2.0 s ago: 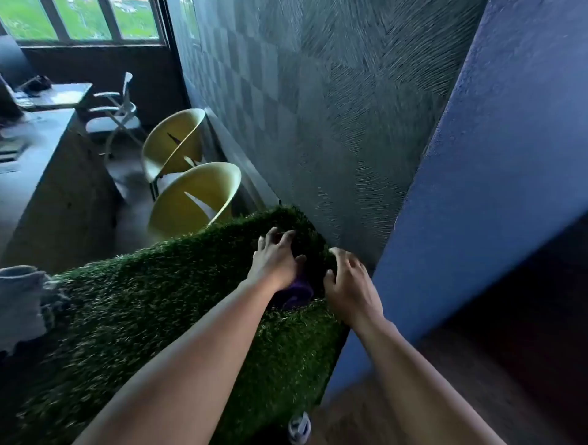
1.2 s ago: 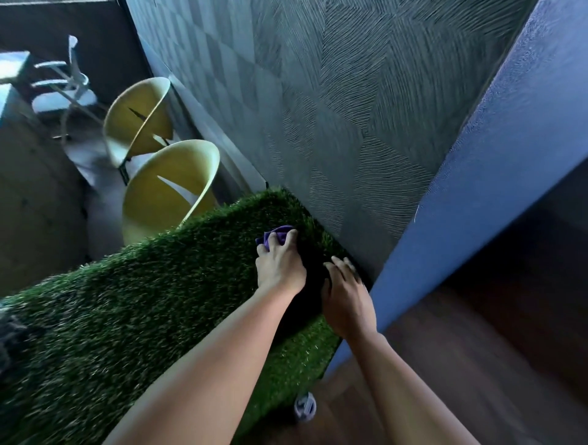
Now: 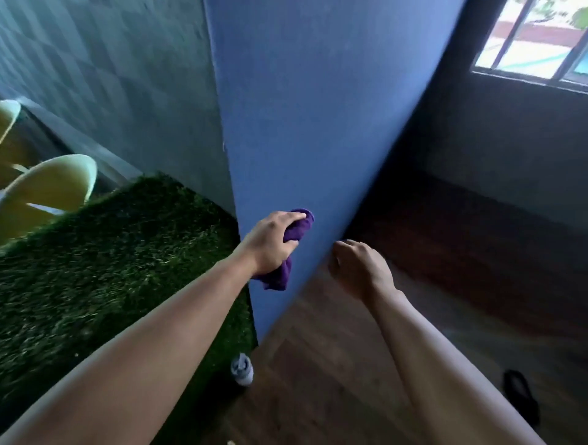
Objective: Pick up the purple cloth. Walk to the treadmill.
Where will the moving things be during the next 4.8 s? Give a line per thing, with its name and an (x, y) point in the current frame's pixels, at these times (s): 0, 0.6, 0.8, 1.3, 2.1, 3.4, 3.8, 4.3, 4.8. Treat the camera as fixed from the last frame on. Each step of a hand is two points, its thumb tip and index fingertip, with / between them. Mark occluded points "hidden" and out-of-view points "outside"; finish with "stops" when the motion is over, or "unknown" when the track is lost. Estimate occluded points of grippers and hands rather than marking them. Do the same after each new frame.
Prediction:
purple cloth: (288, 248) (548, 301) outside outside outside outside outside outside outside
left hand: (294, 241)/(301, 214) (564, 302)/(587, 272) outside outside outside outside outside outside outside
right hand: (333, 257)/(337, 262) outside outside outside outside outside outside outside outside

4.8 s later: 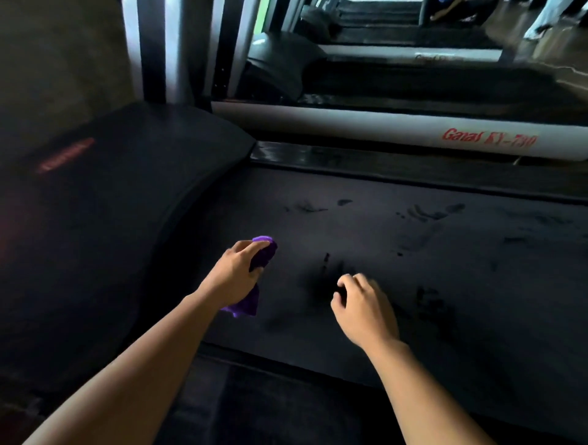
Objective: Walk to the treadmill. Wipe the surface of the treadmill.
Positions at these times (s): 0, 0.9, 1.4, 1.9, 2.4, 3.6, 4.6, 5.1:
purple cloth: (254, 275) (283, 267) (256, 243) (217, 241) (190, 251) (235, 284) (214, 231) (224, 271)
left hand: (259, 269)/(267, 241) (291, 290)/(295, 267) (268, 262)/(263, 243) (232, 258)/(229, 250) (200, 266)/(192, 251) (240, 314)/(240, 288) (225, 250)/(219, 231) (230, 296)/(229, 273)
right hand: (337, 294)/(341, 289) (308, 308)/(314, 290) (308, 307)/(314, 289) (300, 310)/(314, 288) (301, 308)/(314, 287) (306, 307)/(316, 286) stops

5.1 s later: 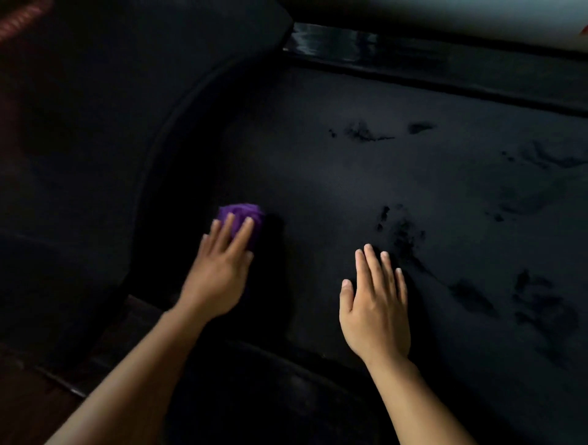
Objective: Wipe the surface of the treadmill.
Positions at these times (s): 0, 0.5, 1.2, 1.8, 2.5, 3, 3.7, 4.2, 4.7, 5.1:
purple cloth: (240, 218) (334, 203) (360, 112) (280, 81) (267, 81) (362, 122) (387, 104) (279, 76) (320, 131) (350, 102)
left hand: (247, 254)/(247, 221) (334, 239)/(345, 206) (364, 141)/(370, 113) (292, 100)/(287, 80) (274, 100)/(268, 79) (366, 159)/(372, 124) (400, 138)/(397, 107) (303, 98)/(284, 77) (330, 162)/(324, 133) (375, 127)/(360, 102)
right hand: (351, 281)/(365, 253) (384, 214)/(394, 197) (406, 171)/(418, 152) (407, 168)/(418, 152) (411, 168)/(423, 153) (411, 169)/(423, 154) (410, 170)/(425, 152) (409, 170)/(424, 154) (411, 168)/(423, 152) (465, 178)/(480, 160)

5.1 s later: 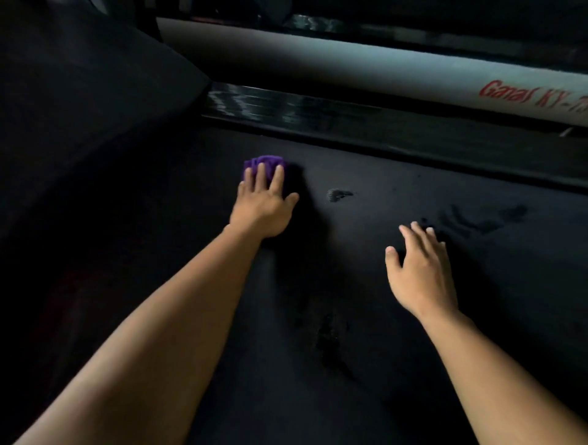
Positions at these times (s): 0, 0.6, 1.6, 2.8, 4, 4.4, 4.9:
purple cloth: (265, 168) (276, 188) (271, 151) (341, 217) (273, 164) (347, 221) (318, 186)
left hand: (294, 194)/(277, 166) (289, 218)/(282, 186) (298, 178)/(280, 150) (343, 253)/(350, 220) (292, 186)/(285, 163) (352, 256)/(360, 220) (332, 219)/(329, 187)

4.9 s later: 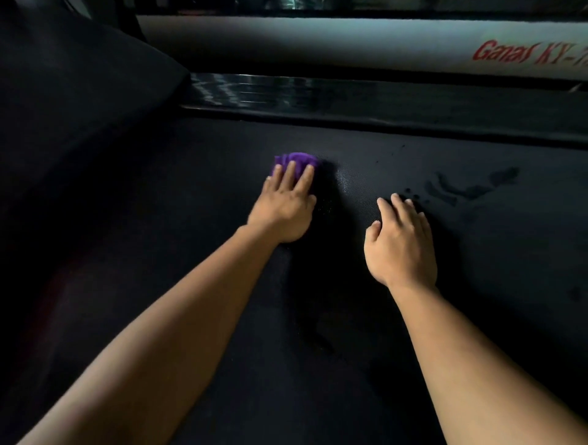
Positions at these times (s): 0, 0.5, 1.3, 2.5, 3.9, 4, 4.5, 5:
purple cloth: (296, 165) (230, 219) (235, 268) (314, 382) (301, 389) (227, 363) (318, 372) (243, 277)
left hand: (312, 197)/(308, 165) (243, 252)/(239, 215) (256, 308)/(251, 264) outside/(330, 391) outside/(314, 395) (234, 431)/(241, 362) (336, 441)/(337, 376) (273, 317)/(259, 271)
right hand: (379, 225)/(384, 203) (376, 250)/(381, 227) outside/(485, 406) outside/(428, 425) outside/(425, 425) outside/(424, 425) outside/(424, 425) outside/(422, 425)

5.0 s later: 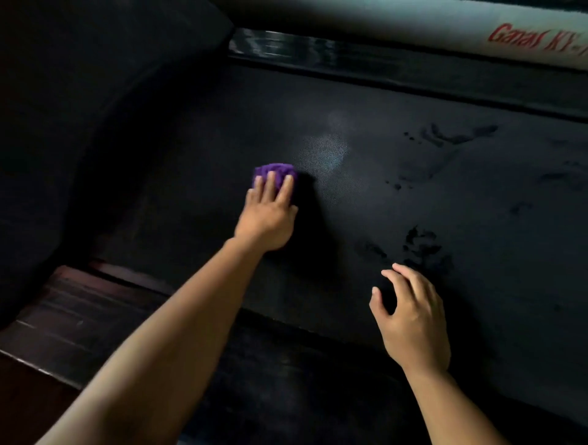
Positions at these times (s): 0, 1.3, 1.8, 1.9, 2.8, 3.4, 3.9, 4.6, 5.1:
purple cloth: (275, 176) (319, 211) (446, 270) (444, 271) (457, 223) (453, 221) (441, 260) (412, 232) (397, 270)
left hand: (293, 207)/(286, 175) (332, 244)/(327, 210) (463, 315)/(461, 272) (458, 312)/(457, 270) (477, 261)/(469, 224) (471, 257)/(463, 221) (457, 298)/(451, 257) (426, 263)/(421, 228) (409, 312)/(406, 270)
right hand: (378, 290)/(387, 274) (492, 324)/(497, 297) (504, 324)/(501, 295) stops

